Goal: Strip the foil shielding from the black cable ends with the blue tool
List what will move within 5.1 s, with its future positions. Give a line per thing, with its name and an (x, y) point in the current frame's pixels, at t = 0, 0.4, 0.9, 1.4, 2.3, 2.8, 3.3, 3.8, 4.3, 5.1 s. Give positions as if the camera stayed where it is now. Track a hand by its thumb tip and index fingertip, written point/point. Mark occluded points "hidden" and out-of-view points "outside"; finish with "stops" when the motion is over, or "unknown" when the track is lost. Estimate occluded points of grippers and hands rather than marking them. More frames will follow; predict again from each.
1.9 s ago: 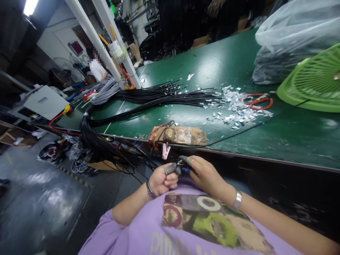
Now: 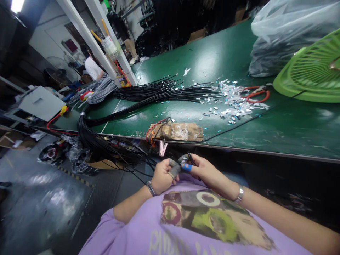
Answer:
bunch of black cable ends: (181, 164) (180, 168) (180, 171) (183, 176) (179, 171) (175, 176) (167, 175) (155, 172) (153, 165) (155, 167)
left hand: (184, 166)/(177, 170) (180, 169)/(176, 173) (180, 173)/(180, 173) (187, 181)/(178, 182) (179, 171)/(174, 175) (175, 179)/(173, 180) (170, 178)/(169, 179) (160, 168)/(161, 169) (158, 157)/(160, 160) (161, 160)/(161, 164)
right hand: (179, 164)/(182, 163) (180, 168)/(183, 166) (180, 172)/(181, 164) (184, 177)/(184, 172) (179, 171)/(181, 172) (177, 171)/(183, 170) (167, 175)/(177, 176) (168, 149)/(173, 162) (162, 142)/(166, 156) (164, 144)/(165, 154)

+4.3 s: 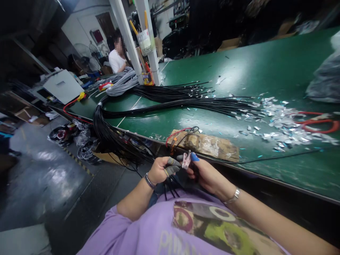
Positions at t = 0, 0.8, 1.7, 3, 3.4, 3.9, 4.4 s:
bunch of black cable ends: (172, 174) (173, 176) (188, 185) (171, 178) (173, 179) (186, 183) (188, 185)
left hand: (181, 168)/(179, 169) (184, 171)/(179, 174) (191, 187)/(184, 192) (182, 170)/(179, 173) (183, 171)/(179, 176) (182, 185)/(178, 190) (182, 183)/(181, 185)
right hand: (189, 152)/(188, 167) (189, 154)/(186, 164) (192, 190)/(196, 191) (187, 154)/(186, 164) (190, 156)/(185, 165) (191, 179)/(196, 190) (189, 183)/(193, 188)

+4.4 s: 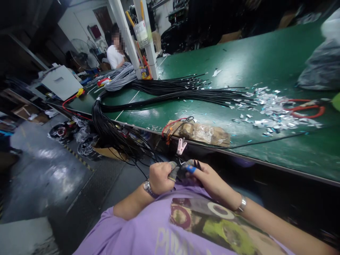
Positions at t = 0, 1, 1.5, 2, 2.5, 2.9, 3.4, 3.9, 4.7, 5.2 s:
left hand: (176, 169)/(176, 171) (173, 168)/(174, 166) (172, 167)/(174, 168) (176, 168)/(176, 170) (176, 164)/(171, 168) (184, 171)/(177, 175) (183, 174)/(179, 177) (181, 168)/(176, 173) (187, 176)/(180, 176) (185, 167)/(178, 171)
right hand: (182, 167)/(187, 173) (180, 169)/(176, 173) (179, 170)/(176, 173) (179, 170)/(175, 174) (178, 171)/(176, 174) (183, 166)/(185, 169) (183, 163)/(184, 169) (183, 166)/(186, 169) (185, 167)/(187, 172) (194, 175)/(192, 177)

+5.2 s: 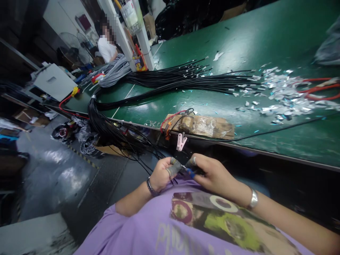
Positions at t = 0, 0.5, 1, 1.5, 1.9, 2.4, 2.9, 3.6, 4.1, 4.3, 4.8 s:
left hand: (185, 164)/(179, 167) (184, 167)/(178, 170) (180, 167)/(179, 166) (182, 171)/(176, 176) (181, 167)/(177, 169) (182, 168)/(179, 171) (183, 170)/(179, 170) (184, 166)/(176, 170) (185, 170)/(176, 171) stops
right hand: (196, 171)/(194, 173) (185, 162)/(185, 164) (188, 164)/(190, 169) (182, 166)/(189, 170) (187, 165)/(186, 171) (183, 168)/(179, 172) (183, 163)/(181, 159) (186, 166)/(191, 172) (192, 165)/(194, 169) (191, 165)/(192, 167) (190, 165)/(194, 170)

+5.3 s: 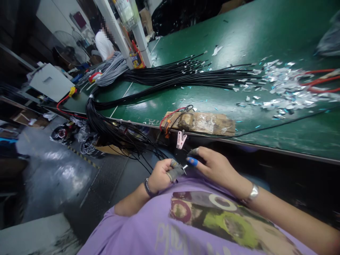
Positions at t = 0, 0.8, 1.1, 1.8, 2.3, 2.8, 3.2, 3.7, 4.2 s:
bunch of black cable ends: (182, 169) (178, 166) (175, 163) (184, 165) stops
left hand: (186, 171)/(178, 172) (175, 162)/(173, 166) (174, 161)/(173, 164) (189, 168)/(183, 171) (189, 169)/(181, 171) (191, 170)/(181, 170) (189, 167)/(180, 169) stops
right hand: (189, 157)/(191, 162) (195, 168)/(188, 174) (191, 158)/(190, 159) (185, 159)/(188, 164) (187, 162)/(189, 164) (185, 163)/(185, 162) (185, 161)/(184, 158) (185, 163)/(186, 165) (191, 165)/(188, 166)

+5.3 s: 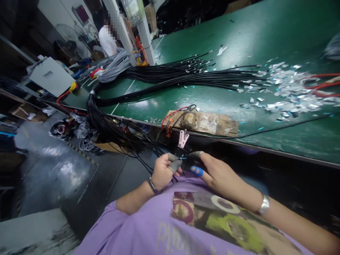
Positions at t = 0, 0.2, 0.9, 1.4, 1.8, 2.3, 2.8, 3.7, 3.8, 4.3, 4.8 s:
bunch of black cable ends: (180, 162) (183, 163) (185, 167) (186, 168) (185, 166) (178, 162) (182, 164) (184, 163) (184, 163) (185, 163) (187, 167)
left hand: (185, 160)/(178, 164) (186, 163)/(180, 165) (186, 163)/(180, 168) (184, 168)/(178, 167) (183, 168)/(179, 166) (177, 159)/(174, 162) (183, 165)/(180, 164) (189, 164)/(181, 167) (189, 163)/(180, 167) (185, 163)/(181, 167) (190, 167)/(184, 170)
right hand: (192, 165)/(190, 162) (192, 169)/(189, 171) (198, 169)/(189, 169) (201, 171)/(196, 175) (200, 169)/(195, 174) (197, 167)/(192, 170) (191, 167)/(191, 173) (190, 166)/(189, 172) (191, 166)/(191, 172) (192, 156)/(195, 164) (183, 170)/(191, 171)

